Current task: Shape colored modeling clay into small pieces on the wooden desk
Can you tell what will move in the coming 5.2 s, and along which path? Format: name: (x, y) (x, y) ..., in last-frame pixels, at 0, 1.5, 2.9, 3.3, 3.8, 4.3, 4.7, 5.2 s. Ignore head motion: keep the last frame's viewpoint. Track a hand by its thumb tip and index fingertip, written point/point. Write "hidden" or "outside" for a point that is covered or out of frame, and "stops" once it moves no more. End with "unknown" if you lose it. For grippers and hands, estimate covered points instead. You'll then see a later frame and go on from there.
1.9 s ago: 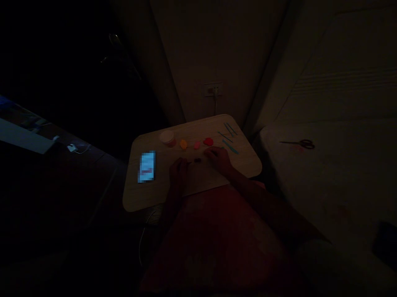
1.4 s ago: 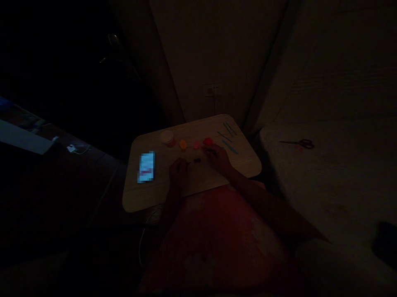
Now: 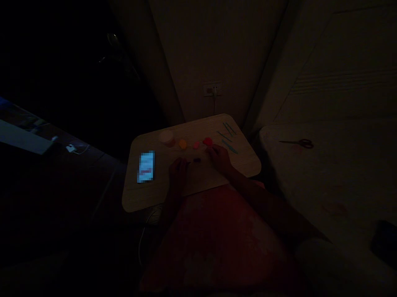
left hand: (186, 158)/(186, 167) (185, 159)/(185, 168) (186, 158)/(186, 167) (177, 160)/(179, 165) (173, 161)/(176, 165) (172, 155)/(174, 161) (186, 161)/(185, 167) (187, 161)/(187, 167)

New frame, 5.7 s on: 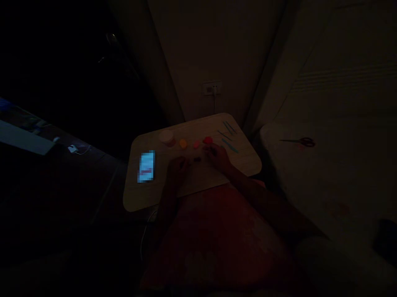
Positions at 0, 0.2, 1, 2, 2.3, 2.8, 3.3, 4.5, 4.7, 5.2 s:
left hand: (188, 160)/(188, 167) (185, 159)/(185, 163) (196, 163)/(197, 160) (190, 161)/(191, 158) (191, 162)/(193, 159) (193, 161)/(193, 159) (195, 162)/(192, 162) (188, 162)/(188, 158) (191, 161)/(189, 156) (197, 165)/(198, 160)
right hand: (206, 152)/(203, 149) (204, 153)/(202, 153) (199, 161)/(193, 155) (200, 158)/(197, 156) (200, 160)/(195, 157) (199, 160)/(196, 156) (198, 160)/(194, 158) (201, 156)/(198, 154) (201, 158)/(196, 149) (195, 168)/(191, 164)

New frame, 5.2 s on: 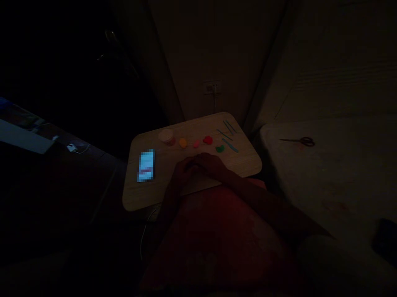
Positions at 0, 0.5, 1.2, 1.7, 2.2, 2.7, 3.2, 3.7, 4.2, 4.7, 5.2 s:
left hand: (197, 164)/(198, 159) (197, 162)/(200, 165) (191, 161)/(192, 165) (193, 162)/(194, 166) (193, 162)/(194, 166) (194, 162)/(194, 167) (194, 162)/(194, 166) (195, 163)/(195, 166) (196, 163)/(197, 167) (199, 165)/(200, 167) (195, 164)/(193, 160)
right hand: (195, 167)/(191, 163) (194, 167)/(194, 164) (208, 154)/(200, 151) (206, 156)/(208, 155) (209, 155)/(200, 152) (209, 155)/(205, 153) (210, 155)/(207, 155) (206, 155)/(204, 158) (207, 157)/(206, 156) (209, 157)/(207, 158) (207, 158)/(208, 162)

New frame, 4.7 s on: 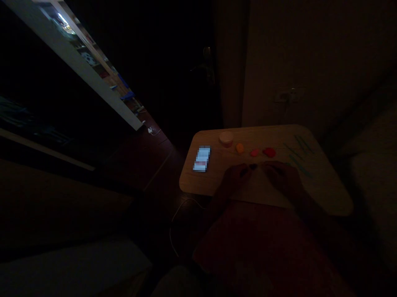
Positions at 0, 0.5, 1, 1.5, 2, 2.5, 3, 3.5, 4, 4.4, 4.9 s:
left hand: (253, 171)/(253, 174) (249, 169)/(248, 164) (245, 168)/(246, 165) (246, 168)/(248, 165) (246, 168)/(248, 165) (246, 167)/(248, 166) (247, 168)/(248, 166) (246, 168)/(249, 166) (247, 168)/(249, 166) (247, 168)/(249, 166) (246, 169)/(245, 159)

